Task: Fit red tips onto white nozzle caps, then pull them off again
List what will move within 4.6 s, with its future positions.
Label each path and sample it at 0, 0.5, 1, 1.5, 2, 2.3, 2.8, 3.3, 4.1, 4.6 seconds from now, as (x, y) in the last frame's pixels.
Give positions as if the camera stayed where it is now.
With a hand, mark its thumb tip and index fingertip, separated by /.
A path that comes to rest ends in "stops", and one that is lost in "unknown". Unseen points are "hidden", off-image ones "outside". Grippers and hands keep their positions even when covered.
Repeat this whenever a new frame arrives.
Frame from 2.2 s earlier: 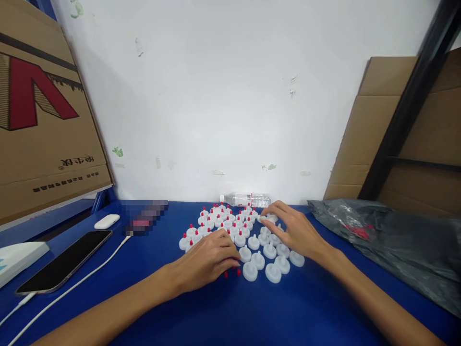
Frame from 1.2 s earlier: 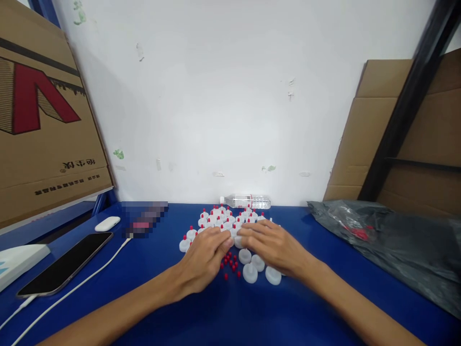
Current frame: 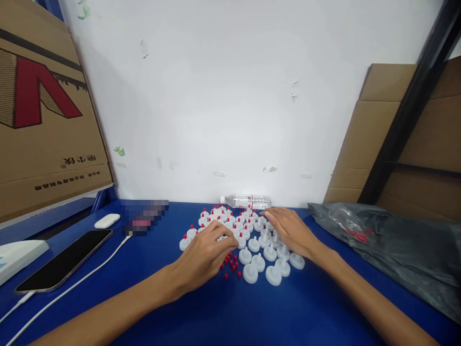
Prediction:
white nozzle cap: hidden hidden (268, 214) (270, 214) (263, 221) (242, 249) (240, 241) (239, 247) (271, 219) hidden
small red tip: hidden hidden hidden hidden (257, 211) (234, 242) hidden hidden hidden hidden
left hand: (230, 246)/(240, 249) (236, 255)/(240, 260) (230, 252)/(236, 259) (232, 255)/(237, 263) (234, 245)/(241, 238) (233, 245)/(231, 250) (234, 232)/(225, 250) (233, 246)/(228, 258) (234, 252)/(243, 252) (242, 269)/(242, 271)
right hand: (268, 217)/(260, 215) (269, 214)/(260, 217) (270, 212)/(264, 211) (271, 213)/(267, 213) (262, 224)/(256, 219) (243, 255)/(240, 256) (246, 245)/(241, 249) (245, 254)/(242, 260) (274, 214)/(266, 218) (274, 214)/(265, 211)

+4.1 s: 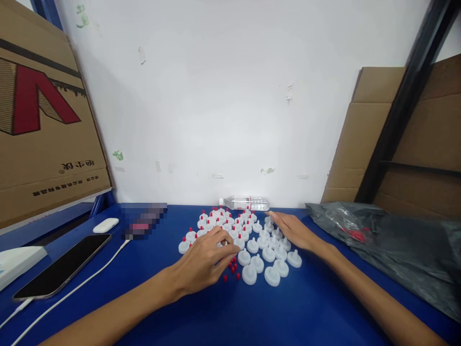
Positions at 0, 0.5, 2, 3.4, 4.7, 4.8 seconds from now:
white nozzle cap: hidden hidden (253, 216) (255, 213) (255, 235) (255, 230)
left hand: (233, 254)/(242, 254) (241, 271)/(241, 273) (222, 238)/(228, 240) (229, 247)/(229, 251) (235, 260)/(239, 263) (236, 263)/(239, 265)
right hand: (272, 215)/(265, 219) (272, 215)/(263, 212) (251, 215)/(251, 221) (253, 215)/(251, 209) (249, 229)/(251, 231) (250, 223)/(251, 227)

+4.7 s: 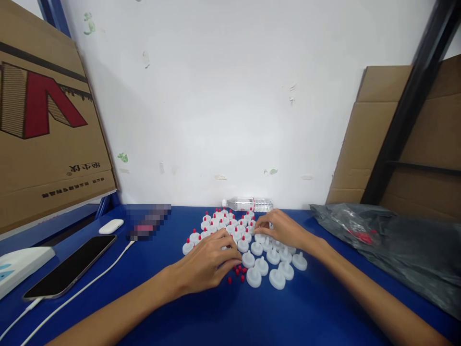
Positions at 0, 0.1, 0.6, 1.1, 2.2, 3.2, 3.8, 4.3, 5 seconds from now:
left hand: (240, 262)/(243, 265) (241, 264)/(243, 267) (242, 267)/(242, 269) (240, 271)/(240, 274) (233, 248)/(238, 248) (231, 246)/(232, 252) (227, 248)/(248, 250) (239, 260)/(242, 261) (234, 249)/(236, 253)
right hand: (253, 230)/(255, 232) (255, 225)/(255, 228) (253, 229)/(254, 230) (253, 228)/(254, 230) (261, 211)/(260, 205) (260, 214)/(256, 216) (259, 219)/(255, 227) (260, 214)/(255, 221) (253, 223)/(247, 218)

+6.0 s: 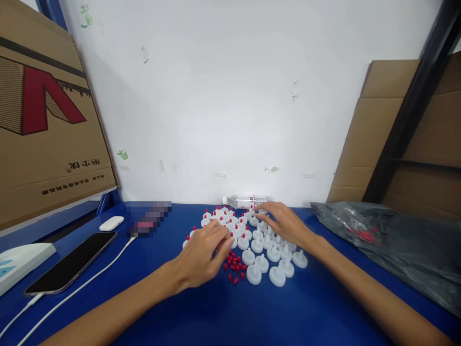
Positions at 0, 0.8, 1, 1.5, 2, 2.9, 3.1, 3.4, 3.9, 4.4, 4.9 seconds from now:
white nozzle cap: hidden (251, 224) (249, 227) (252, 224) (233, 241) (248, 230) hidden hidden hidden hidden hidden
white nozzle cap: hidden hidden hidden hidden hidden hidden hidden hidden hidden (250, 226) (236, 238)
small red tip: hidden hidden hidden (243, 220) (228, 232) hidden hidden hidden hidden hidden hidden
small red tip: hidden hidden hidden hidden hidden hidden hidden hidden hidden (244, 225) (231, 233)
left hand: (231, 240)/(224, 253) (234, 260)/(241, 260) (234, 267)/(244, 264) (233, 258)/(241, 253) (229, 237)/(227, 238) (234, 258)/(236, 259) (234, 258)/(236, 259) (235, 266)/(242, 263) (235, 269)/(244, 263) (232, 250)/(237, 246) (229, 238)/(227, 242)
right hand: (258, 216)/(254, 211) (255, 221)/(248, 223) (252, 227)/(246, 232) (248, 230)/(244, 221) (240, 245)/(230, 242) (251, 231)/(244, 232) (249, 235)/(243, 236) (249, 233)/(244, 234) (249, 232)/(248, 235) (246, 231)/(242, 228) (238, 249)/(231, 237)

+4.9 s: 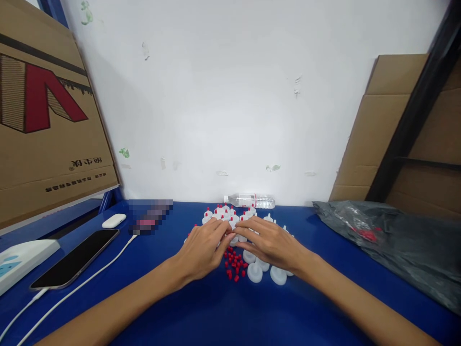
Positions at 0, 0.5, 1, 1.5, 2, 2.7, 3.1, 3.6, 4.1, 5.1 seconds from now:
white nozzle cap: (238, 236) (248, 230) (257, 232) hidden hidden hidden hidden hidden hidden hidden
white nozzle cap: hidden hidden hidden hidden (250, 211) (233, 234) (248, 216) (261, 215) (263, 216) hidden
small red tip: hidden hidden hidden hidden (245, 208) (228, 224) hidden hidden hidden hidden
left hand: (231, 236)/(229, 239) (226, 226)/(218, 243) (239, 267)/(242, 267) (237, 276)/(242, 273) (232, 257)/(240, 255) (226, 229)/(226, 229) (223, 222)/(213, 242) (229, 243)/(232, 245) (232, 245)/(240, 243) (234, 258)/(247, 252)
right hand: (240, 246)/(232, 235) (252, 224)/(240, 223) (245, 235)/(246, 232) (253, 215)/(252, 216) (248, 206)/(253, 215) (233, 239)/(234, 235) (252, 217)/(248, 220) (262, 209)/(257, 215) (264, 207)/(260, 215) (247, 204)/(246, 213)

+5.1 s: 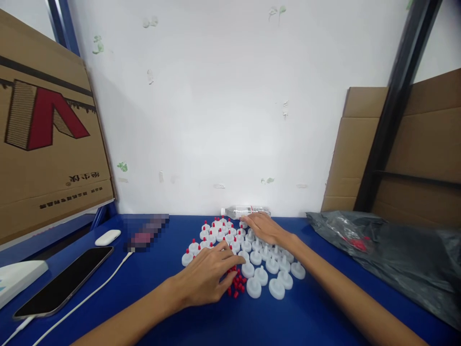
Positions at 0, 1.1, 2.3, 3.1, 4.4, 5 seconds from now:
white nozzle cap: (244, 225) (227, 237) (256, 220) hidden hidden hidden
white nozzle cap: hidden hidden hidden (242, 232) (224, 242) (225, 236)
small red tip: (241, 224) (220, 230) hidden hidden hidden hidden
left hand: (233, 273)/(246, 266) (219, 234)/(220, 239) (226, 260)/(223, 264) (231, 263)/(237, 265) (221, 234)/(217, 248) (221, 227)/(211, 245)
right hand: (244, 217)/(243, 226) (225, 245)/(223, 229) (252, 216)/(250, 217) (242, 228)/(242, 233) (230, 242)/(227, 248) (229, 244)/(233, 248)

